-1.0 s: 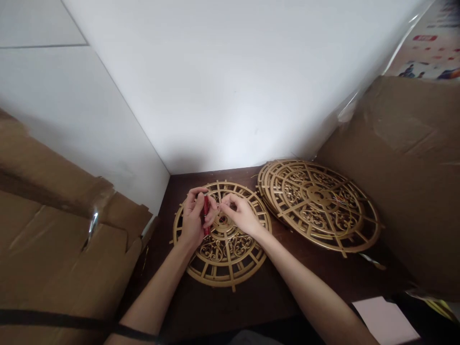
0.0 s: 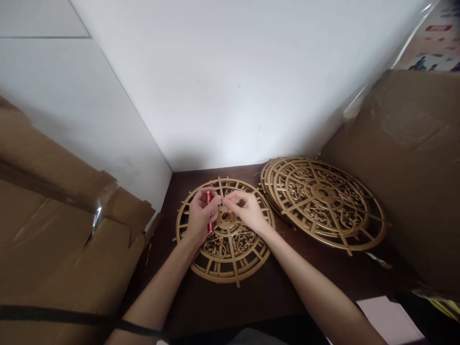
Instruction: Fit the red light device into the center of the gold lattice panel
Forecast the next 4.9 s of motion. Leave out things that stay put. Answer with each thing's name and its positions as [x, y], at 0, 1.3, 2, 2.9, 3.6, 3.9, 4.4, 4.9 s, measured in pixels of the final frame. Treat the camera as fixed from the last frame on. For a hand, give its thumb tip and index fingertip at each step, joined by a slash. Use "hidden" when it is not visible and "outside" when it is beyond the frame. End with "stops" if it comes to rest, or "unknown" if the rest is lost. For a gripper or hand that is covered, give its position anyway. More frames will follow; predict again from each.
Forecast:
left hand: [221, 197]/[216, 191] [225, 199]/[217, 192] [224, 198]/[216, 192] [222, 195]/[221, 192] [228, 200]/[222, 196] [227, 201]/[223, 196] [228, 201]/[225, 194] [228, 200]/[224, 199]
right hand: [223, 202]/[224, 205] [226, 198]/[224, 200] [225, 199]/[225, 202] [233, 190]/[234, 195] [228, 196]/[229, 199] stops

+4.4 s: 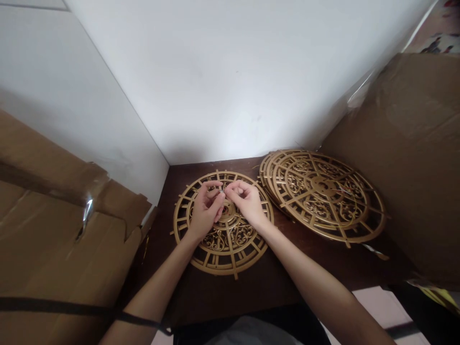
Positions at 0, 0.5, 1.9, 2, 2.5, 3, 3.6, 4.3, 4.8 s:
left hand: [225, 194]/[222, 187] [225, 194]/[221, 192] [201, 183]/[195, 190] [200, 182]/[194, 189] stops
right hand: [226, 190]/[228, 195] [225, 190]/[227, 193] [207, 220]/[208, 220] [207, 221]/[208, 221] [207, 224]/[210, 225] [208, 224]/[213, 226] [211, 224]/[218, 229] stops

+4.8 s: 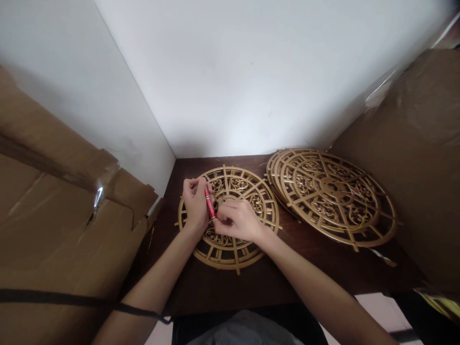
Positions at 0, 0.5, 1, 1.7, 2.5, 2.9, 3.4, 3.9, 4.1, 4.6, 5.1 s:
red pen-shaped light device: [210, 203] [207, 201] [204, 199] [204, 199] [205, 199] [206, 200] [209, 200] [221, 205] stops
left hand: [206, 178]/[199, 183] [204, 176]/[197, 183] [204, 176]/[198, 183] [205, 176]/[198, 183] [205, 176]/[199, 183] [205, 176]/[199, 182] [208, 175]/[205, 180] [223, 180]/[222, 183] [221, 180]/[223, 183] [215, 178]/[217, 182] [215, 179]/[216, 184]
right hand: [218, 218]/[226, 224] [217, 218]/[221, 222] [241, 192]/[232, 194] [217, 208]/[216, 207] [224, 206]/[216, 211] [236, 195]/[227, 194] [240, 181]/[238, 179] [237, 185]/[236, 184] [240, 185]/[240, 177] [248, 178]/[254, 165] [246, 180]/[253, 164]

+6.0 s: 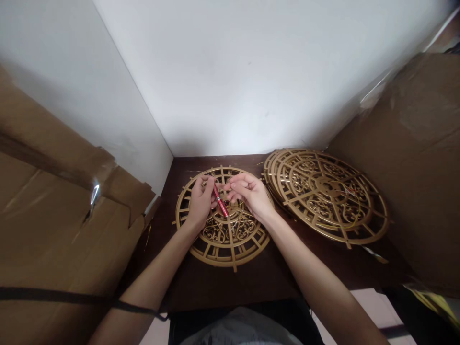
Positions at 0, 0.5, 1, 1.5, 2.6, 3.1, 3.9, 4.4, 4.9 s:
left hand: [217, 177]/[214, 182] [216, 177]/[217, 184] [211, 174]/[214, 180] [225, 184]/[222, 180] [227, 186]/[223, 183] [228, 188]/[223, 181] [230, 189]/[224, 181] [229, 189]/[222, 184] [227, 189]/[220, 185]
right hand: [231, 185]/[231, 183] [235, 181]/[236, 179] [227, 189]/[228, 185] [225, 192]/[228, 189] [226, 189]/[228, 187] [227, 187]/[230, 185] [227, 187]/[230, 186] [227, 187]/[230, 186] [228, 189]/[227, 192]

